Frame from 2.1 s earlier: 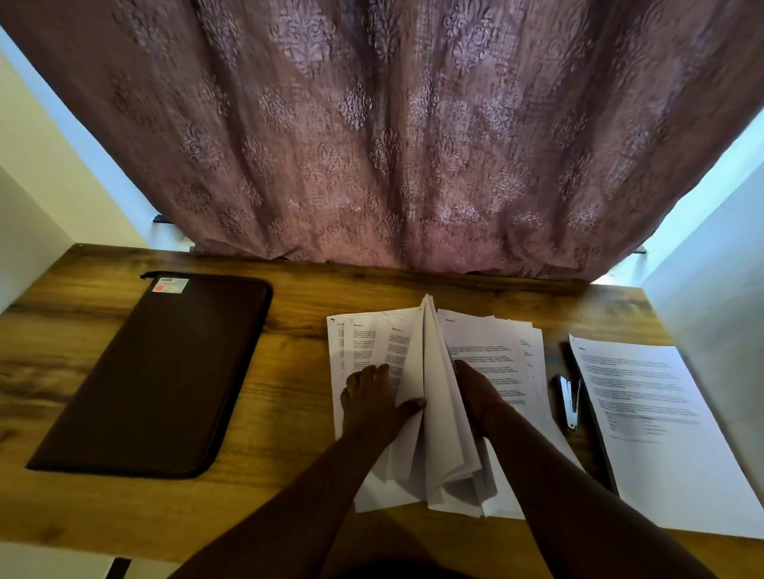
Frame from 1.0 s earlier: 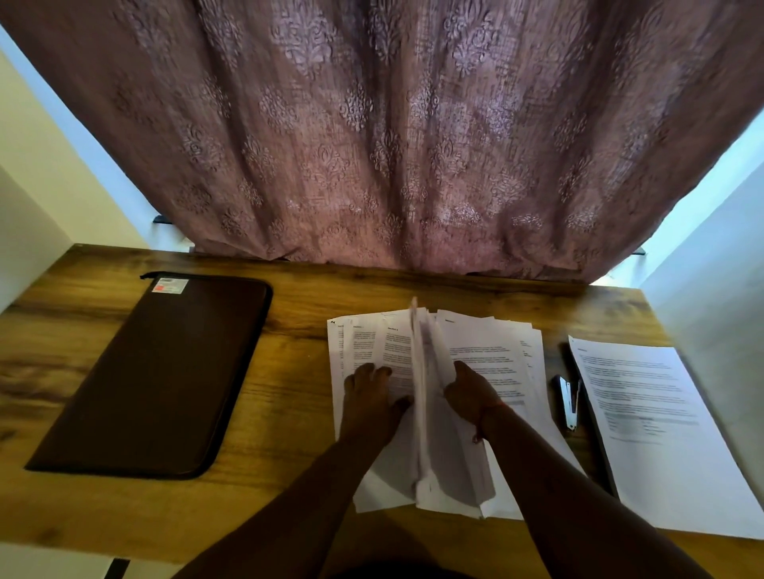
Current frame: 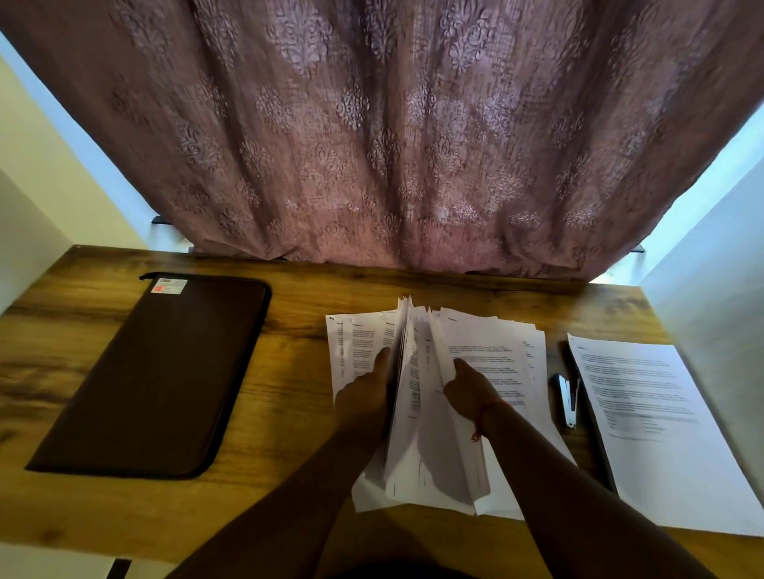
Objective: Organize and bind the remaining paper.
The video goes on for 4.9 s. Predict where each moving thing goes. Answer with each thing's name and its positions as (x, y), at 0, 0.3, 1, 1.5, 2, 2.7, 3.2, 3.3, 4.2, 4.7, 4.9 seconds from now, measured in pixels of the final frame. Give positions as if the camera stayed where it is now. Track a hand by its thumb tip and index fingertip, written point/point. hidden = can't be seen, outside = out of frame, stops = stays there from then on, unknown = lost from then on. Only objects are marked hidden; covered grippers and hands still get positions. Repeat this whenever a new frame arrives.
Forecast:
bundle of printed paper sheets: (414, 404) (413, 403) (420, 401) (410, 399) (409, 399) (408, 399) (409, 393) (417, 385) (440, 282) (396, 418) (409, 433)
left hand: (415, 375)/(401, 379) (422, 384)/(406, 378) (414, 382)/(408, 380) (397, 396)/(388, 375) (398, 398)/(390, 380) (404, 399)/(395, 380) (405, 376)/(398, 372) (406, 368)/(400, 361) (360, 302)/(336, 266) (346, 410)/(348, 404) (367, 420)/(375, 413)
right hand: (439, 384)/(442, 369) (438, 385)/(441, 369) (440, 386)/(447, 368) (440, 385)/(442, 370) (442, 385)/(443, 370) (441, 384)/(443, 368) (443, 383)/(446, 366) (446, 379)/(451, 364) (472, 383)/(469, 380) (470, 381)/(469, 368) (420, 395)/(423, 378)

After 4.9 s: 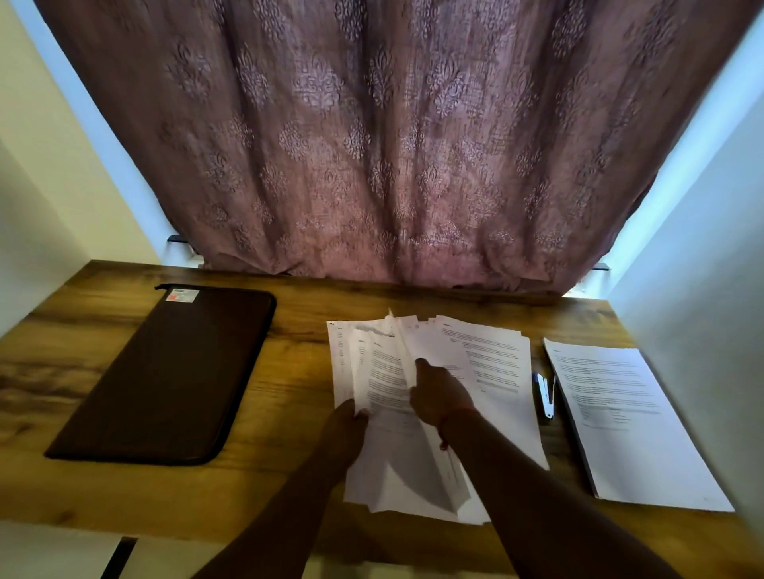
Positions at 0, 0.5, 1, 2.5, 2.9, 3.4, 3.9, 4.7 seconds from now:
bundle of printed paper sheets: (403, 420) (420, 432) (417, 402) (417, 335) (418, 336) (419, 327) (420, 329) (421, 315)
left hand: (365, 408)/(372, 404) (374, 411)/(381, 417) (380, 389)/(382, 373) (373, 268)/(365, 277) (365, 274)/(355, 253) (362, 270)/(354, 255) (370, 272)/(366, 252) (383, 272)/(384, 269)
right hand: (413, 385)/(415, 371) (371, 411)/(379, 407) (450, 368)/(464, 358) (468, 281)/(470, 277) (476, 282)/(484, 266) (467, 284)/(464, 275) (468, 278)/(472, 273) (449, 298)/(455, 286)

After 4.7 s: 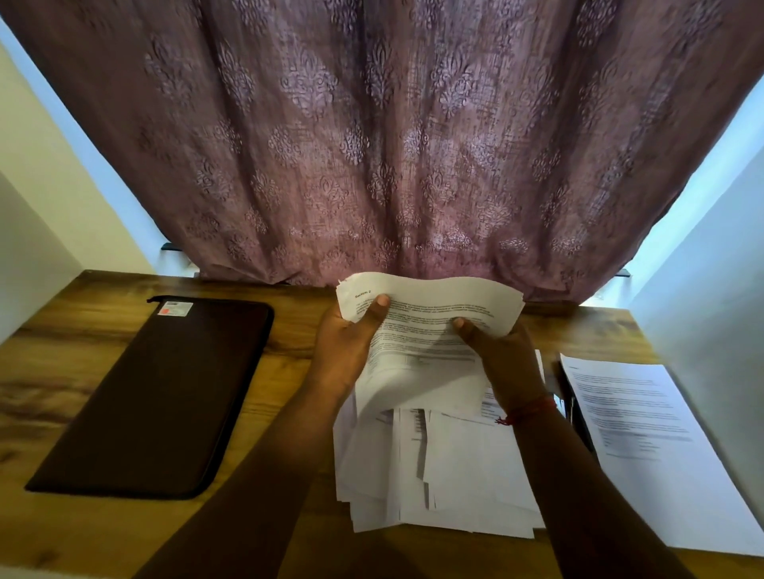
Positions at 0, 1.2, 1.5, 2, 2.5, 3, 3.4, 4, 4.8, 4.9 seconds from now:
left hand: (383, 297)/(383, 292) (364, 289)/(370, 284) (363, 288)/(367, 281) (373, 304)/(383, 302) (377, 319)/(386, 318) (367, 294)/(378, 290) (364, 290)/(380, 292) (371, 289)/(384, 286) (376, 295)/(385, 296) (376, 295)/(383, 292)
right hand: (457, 324)/(463, 309) (479, 301)/(476, 290) (483, 303)/(489, 290) (466, 324)/(464, 315) (454, 345)/(453, 339) (472, 306)/(467, 297) (473, 308)/(473, 303) (469, 311)/(464, 302) (483, 305)/(485, 302) (483, 305)/(490, 299)

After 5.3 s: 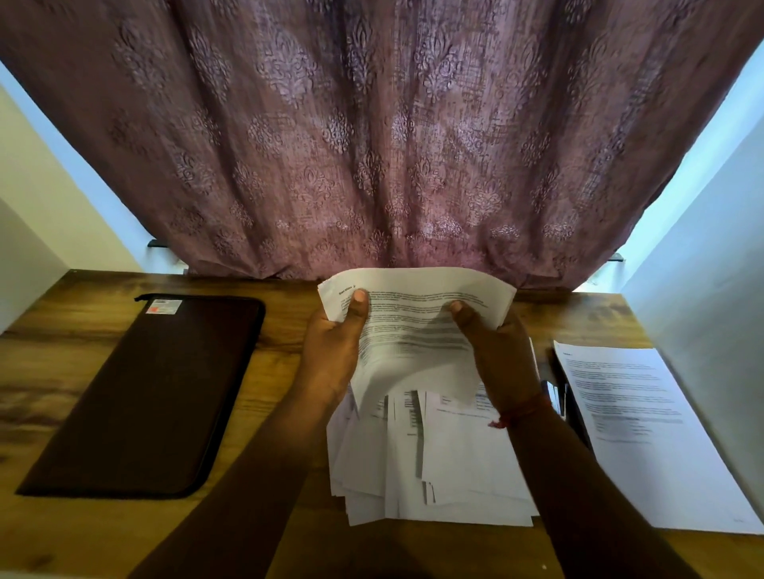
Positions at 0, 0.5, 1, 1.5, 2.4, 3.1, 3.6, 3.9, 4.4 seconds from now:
bundle of printed paper sheets: (414, 334) (410, 340) (413, 349) (414, 339) (412, 341) (415, 325) (414, 333) (413, 331) (420, 378)
left hand: (362, 294)/(372, 295) (365, 307)/(373, 311) (353, 303)/(366, 307) (364, 309)/(373, 309) (358, 281)/(368, 279) (373, 292)/(380, 290) (374, 305)/(382, 307) (369, 305)/(381, 305) (389, 339)/(387, 327)
right hand: (453, 309)/(453, 302) (444, 324)/(445, 319) (473, 308)/(459, 307) (456, 322)/(454, 314) (461, 291)/(458, 283) (452, 302)/(452, 295) (450, 322)/(450, 317) (454, 316)/(449, 312) (452, 335)/(445, 329)

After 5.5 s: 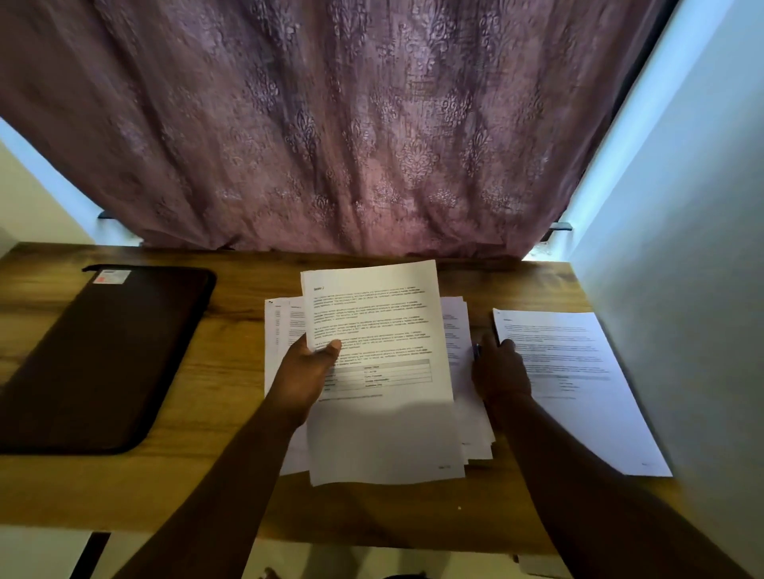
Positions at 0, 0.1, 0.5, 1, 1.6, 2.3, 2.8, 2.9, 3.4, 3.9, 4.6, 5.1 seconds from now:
bundle of printed paper sheets: (380, 374) (379, 377) (363, 382) (345, 382) (299, 376) (317, 383) (322, 377) (323, 375) (321, 370) (322, 370) (322, 367) (279, 358)
small metal and blue stapler: (479, 352) (476, 349) (489, 292) (321, 255) (295, 262) (285, 259) (306, 251) (308, 250) hidden hidden hidden (387, 310)
left hand: (339, 338)/(336, 324) (337, 342)/(335, 328) (320, 353)/(322, 337) (313, 340)/(317, 325) (290, 324)/(295, 311) (306, 326)/(309, 314) (312, 322)/(317, 309) (312, 321)/(319, 306) (312, 317)/(319, 303) (311, 315)/(318, 300) (310, 313)/(315, 299) (253, 326)/(257, 314)
right hand: (476, 349)/(483, 346) (477, 347)/(481, 342) (492, 279)/(491, 276) (328, 264)/(334, 256) (307, 269)/(305, 255) (287, 275)/(300, 265) (318, 279)/(319, 260) (320, 279)/(319, 259) (326, 270)/(309, 257) (305, 246)/(315, 241) (324, 257)/(316, 249) (379, 314)/(386, 314)

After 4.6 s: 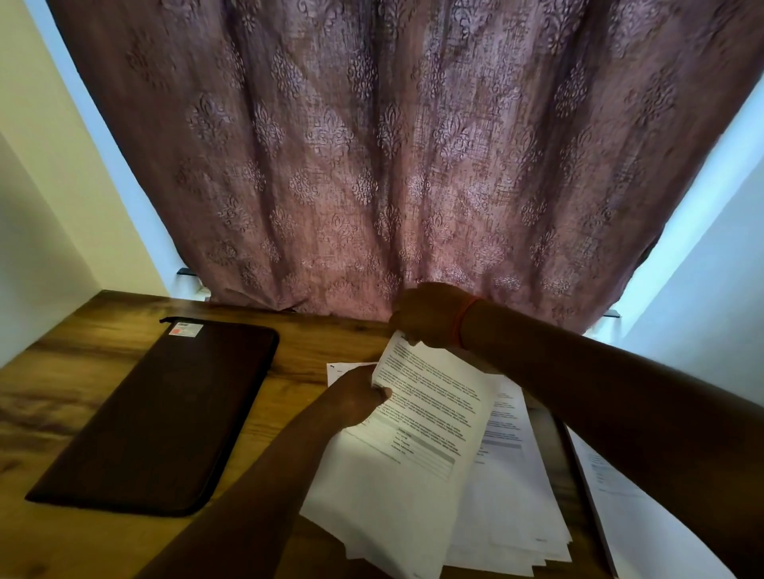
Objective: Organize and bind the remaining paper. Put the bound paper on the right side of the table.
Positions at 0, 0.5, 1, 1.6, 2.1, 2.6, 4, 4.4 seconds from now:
bundle of printed paper sheets: (408, 442) (362, 428) (369, 412) (553, 432) (649, 479) (634, 471) (626, 470) (626, 470)
small metal and blue stapler: hidden (454, 386) hidden hidden (462, 429) (462, 429) (434, 426) (507, 432)
left hand: (392, 385)/(392, 370) (334, 393)/(336, 381) (349, 380)/(350, 370) (515, 399)/(517, 386) (596, 457)/(597, 448) (577, 448)/(573, 444) (424, 447)/(423, 419) (405, 475)/(406, 443)
right hand: (410, 332)/(399, 324) (443, 389)/(449, 389) (430, 388)/(414, 386) (602, 415)/(585, 409) (690, 469)/(691, 451) (664, 471)/(685, 441) (441, 434)/(441, 417) (514, 439)/(518, 432)

